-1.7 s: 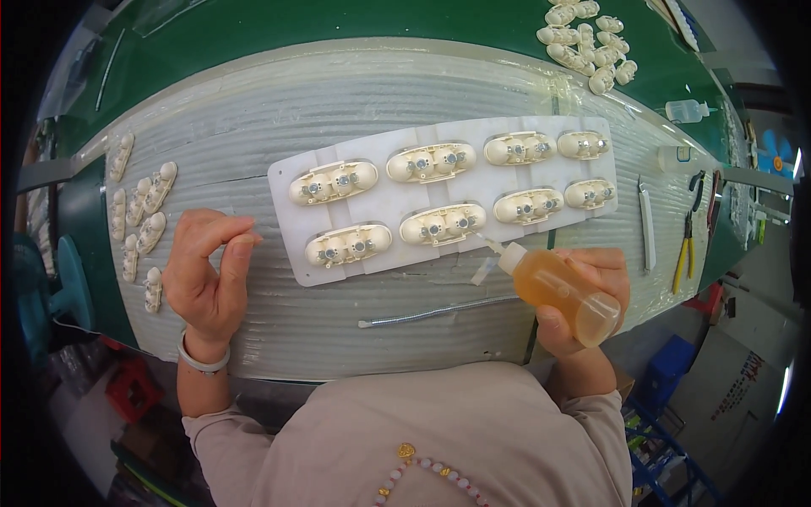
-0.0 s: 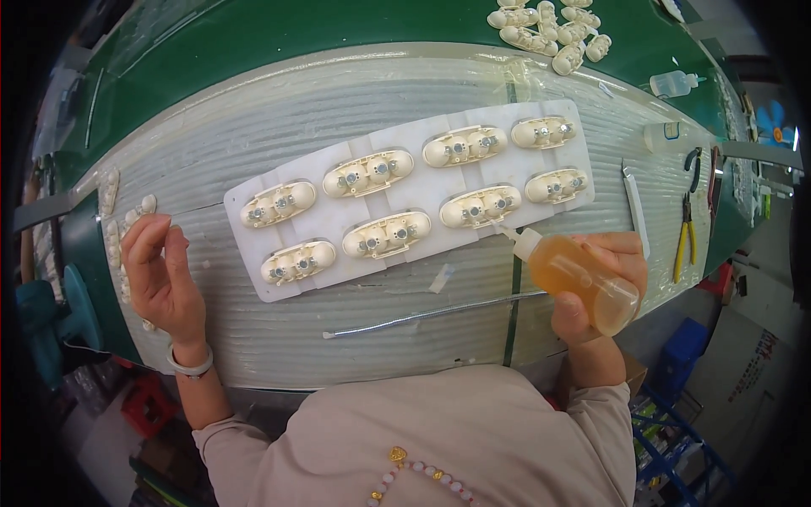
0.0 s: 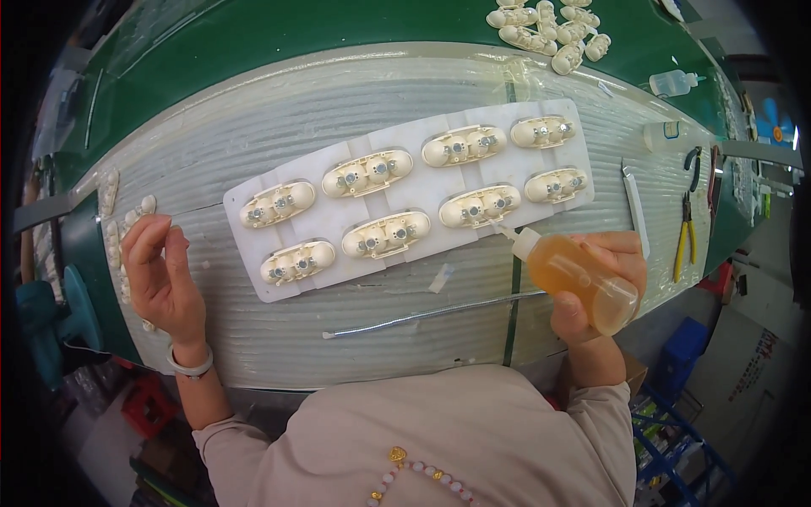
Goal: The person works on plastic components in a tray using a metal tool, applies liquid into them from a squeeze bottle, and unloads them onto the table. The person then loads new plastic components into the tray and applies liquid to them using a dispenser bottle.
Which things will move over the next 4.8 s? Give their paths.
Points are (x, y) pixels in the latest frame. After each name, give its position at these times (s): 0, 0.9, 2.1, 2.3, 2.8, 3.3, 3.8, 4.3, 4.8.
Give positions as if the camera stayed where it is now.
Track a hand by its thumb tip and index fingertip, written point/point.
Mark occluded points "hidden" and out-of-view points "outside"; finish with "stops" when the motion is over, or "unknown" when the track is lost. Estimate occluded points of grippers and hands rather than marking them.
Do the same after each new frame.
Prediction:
squeeze bottle of amber liquid: (577, 278) (585, 269) (635, 260) (624, 263) (620, 262) (625, 253) (638, 250) (646, 250) (647, 235)
left hand: (170, 238)/(160, 219) (171, 237)/(156, 216) (156, 231)/(147, 211) stops
right hand: (534, 292)/(586, 248) (543, 282)/(598, 244) (610, 275)/(650, 230) (602, 274)/(642, 234) (591, 270)/(634, 235) (601, 256)/(639, 229) (631, 256)/(649, 227) (631, 247)/(658, 228) (643, 237)/(649, 218)

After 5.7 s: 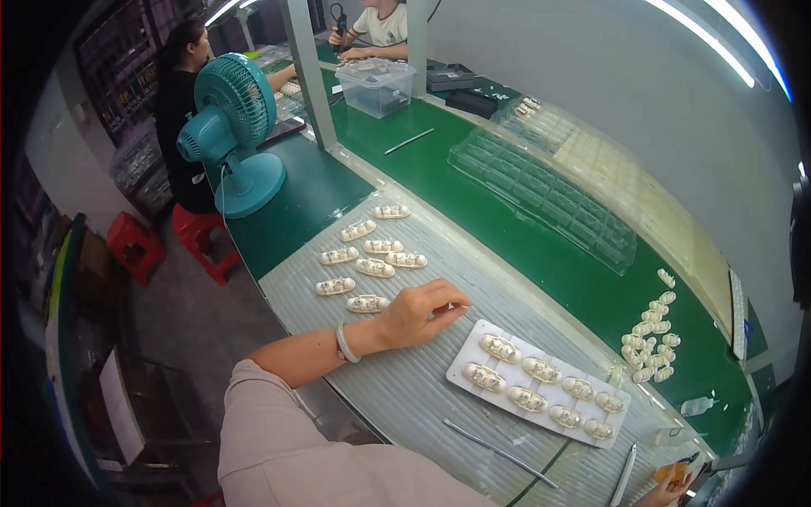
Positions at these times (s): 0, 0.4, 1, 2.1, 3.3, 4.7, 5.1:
cream oval plastic component: (501, 349) (501, 349) (511, 351) (382, 310) stops
cream oval plastic component: (541, 369) (541, 369) (541, 369) (410, 223) stops
cream oval plastic component: (578, 388) (578, 388) hidden hidden (577, 384) (438, 249) (438, 249)
cream oval plastic component: (484, 376) (484, 376) (484, 376) (484, 376) (490, 379) (302, 302) (314, 294)
left hand: (461, 313)/(466, 305) (454, 319)/(468, 291) (499, 351)/(497, 339) (374, 322)/(378, 303) (476, 379)/(476, 369) (297, 310)/(303, 293) (329, 296)/(336, 269)
right hand: (669, 470)/(685, 474) (666, 475)/(685, 483) (553, 390)/(560, 365) (437, 246)/(440, 223) (581, 396)/(587, 383) (578, 355)/(584, 336) (627, 422)/(642, 394)

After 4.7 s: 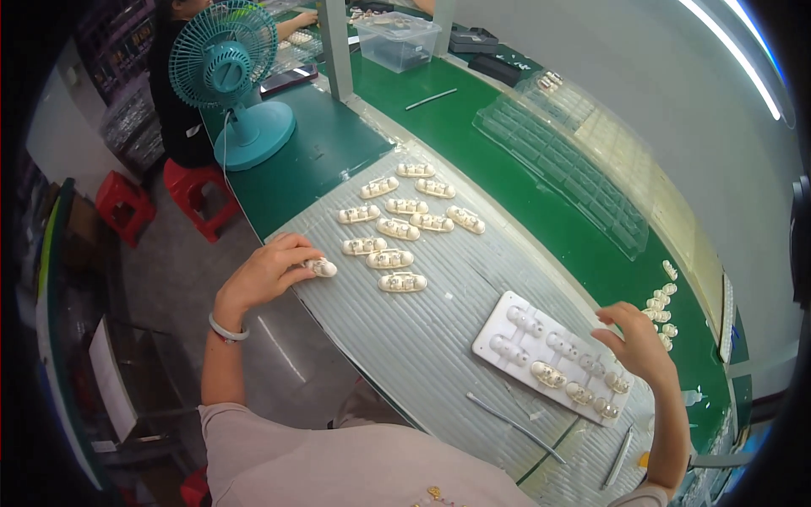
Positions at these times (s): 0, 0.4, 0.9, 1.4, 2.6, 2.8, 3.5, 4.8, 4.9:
cream oval plastic component: (617, 382) (617, 382) (617, 382) (617, 382) (617, 382) (617, 382) (619, 382) (315, 214) (301, 211)
cream oval plastic component: (547, 374) (547, 374) (555, 369) (553, 376) (381, 310) (375, 306) stops
cream oval plastic component: (606, 408) (606, 408) (611, 400) (643, 373) (431, 246) stops
left hand: (311, 276)/(317, 257) (354, 262)/(364, 233) (524, 373)/(541, 354) (539, 375)/(538, 364) (374, 322)/(382, 300) (391, 319)/(399, 292) (607, 385)/(617, 366) (302, 228)/(301, 209) (285, 219)/(282, 193)
right hand: (596, 336)/(601, 318) (632, 405)/(646, 380) (603, 418)/(615, 399) (632, 390)/(647, 370) (578, 308)/(585, 282) (624, 364)/(633, 343) (624, 422)/(636, 402) (426, 263)/(442, 243) (456, 269)/(474, 245)

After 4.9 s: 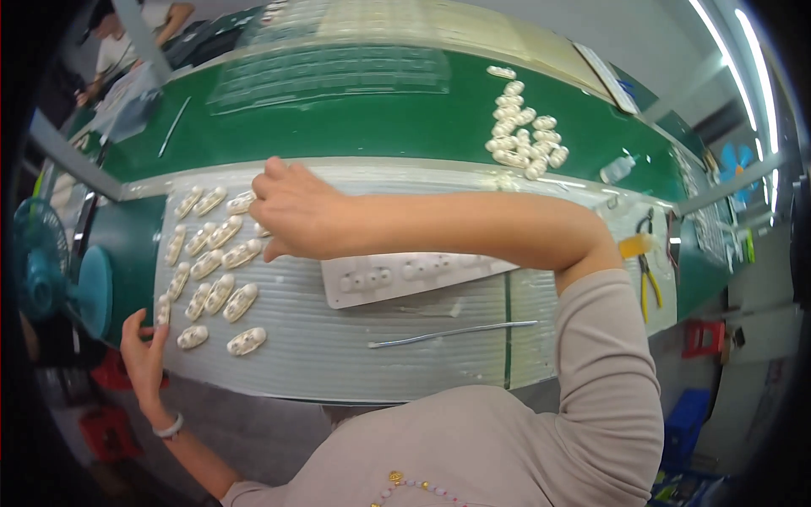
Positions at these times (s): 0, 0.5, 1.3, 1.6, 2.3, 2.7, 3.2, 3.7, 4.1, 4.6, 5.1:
cream oval plastic component: hidden hidden hidden hidden hidden hidden (483, 100) (488, 110) (491, 110) (514, 98) (538, 132)
cream oval plastic component: hidden hidden hidden hidden hidden hidden hidden (506, 104) (509, 106) (541, 102) (566, 139)
left hand: (158, 330)/(141, 312) (474, 158)/(475, 125) (466, 144)/(465, 134) (457, 157)/(454, 134) (443, 164)/(449, 152) (469, 159)/(475, 147) (473, 162)/(472, 145) (477, 168)/(487, 155) (488, 175)/(481, 162) (485, 171)/(483, 156) (491, 169)/(488, 156)
right hand: (280, 253)/(279, 217) (517, 104)/(534, 87) (459, 117)/(470, 106) (493, 153)/(469, 112) (499, 145)/(489, 128) (495, 129)/(488, 117) (490, 107)/(489, 97) (494, 119)/(502, 110) (498, 121)/(507, 111) (519, 110)/(525, 105) (548, 147)/(549, 140)

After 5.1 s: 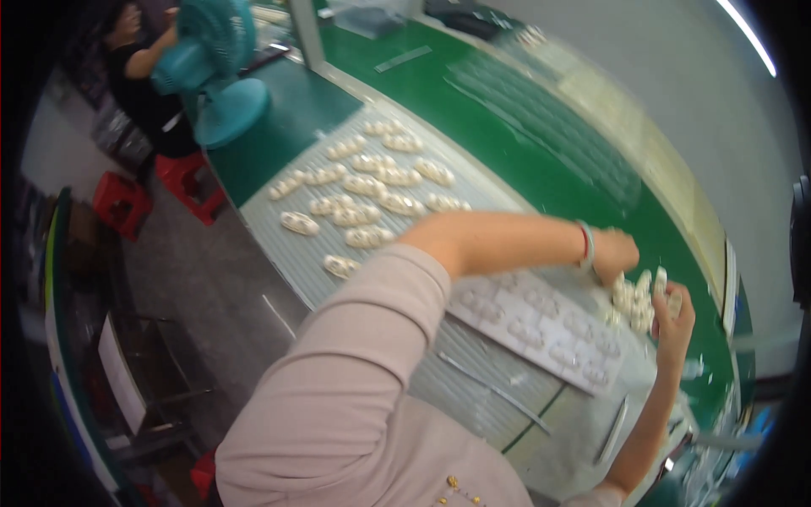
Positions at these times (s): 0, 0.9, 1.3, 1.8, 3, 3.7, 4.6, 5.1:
cream oval plastic component: hidden (516, 265) (499, 273) stops
cream oval plastic component: (660, 281) (544, 301) stops
cream oval plastic component: hidden (501, 265) (478, 304) (487, 299) (484, 307) stops
cream oval plastic component: (674, 302) (591, 304) (554, 332) (527, 333) stops
cream oval plastic component: hidden hidden hidden hidden hidden (616, 253) (599, 287) (578, 322)
cream oval plastic component: hidden hidden hidden hidden hidden (627, 261) (620, 333) (613, 348)
left hand: (607, 285)/(612, 273) (498, 271)/(505, 254) (465, 308)/(491, 291) (472, 315)/(491, 289) (602, 263)/(606, 246) (609, 269)/(617, 257) (594, 296)/(602, 280) (597, 294)/(612, 272)
right hand: (660, 298)/(664, 293) (558, 315)/(569, 295) (544, 344)/(562, 302) (578, 316)/(595, 295) (565, 371)/(574, 352) (626, 271)/(634, 254) (614, 349)/(621, 327) (627, 344)/(638, 326)

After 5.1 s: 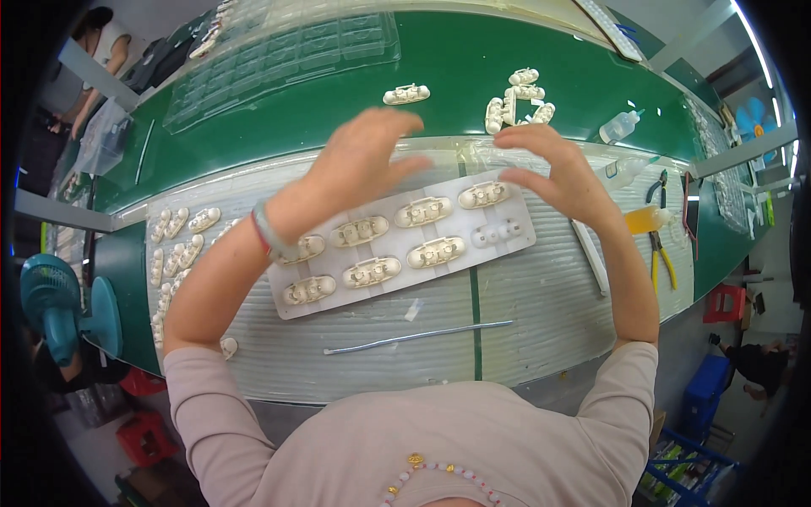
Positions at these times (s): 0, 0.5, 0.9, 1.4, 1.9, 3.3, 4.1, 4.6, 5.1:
clear dispenser bottle with green tip: (621, 171) (621, 171) (621, 171) (601, 152) (591, 161) (400, 181) (362, 224) stops
cream oval plastic component: (407, 94) (518, 231) (499, 231) (499, 231) (499, 231) hidden hidden hidden hidden
left hand: (422, 162)/(418, 128) (496, 239)/(509, 212) (493, 252)/(502, 217) (401, 245)/(412, 223) (205, 305)/(198, 285) (314, 312)/(285, 249) (293, 284)/(263, 237) (293, 285)/(268, 239) (290, 286)/(269, 242)
right hand: (507, 175)/(501, 147) (568, 210)/(568, 201) (617, 242)/(627, 238) (570, 152)/(605, 139) (636, 180)/(612, 161) (394, 191)/(399, 152) (353, 256)/(362, 190) (350, 253)/(360, 191) (353, 249)/(362, 193)

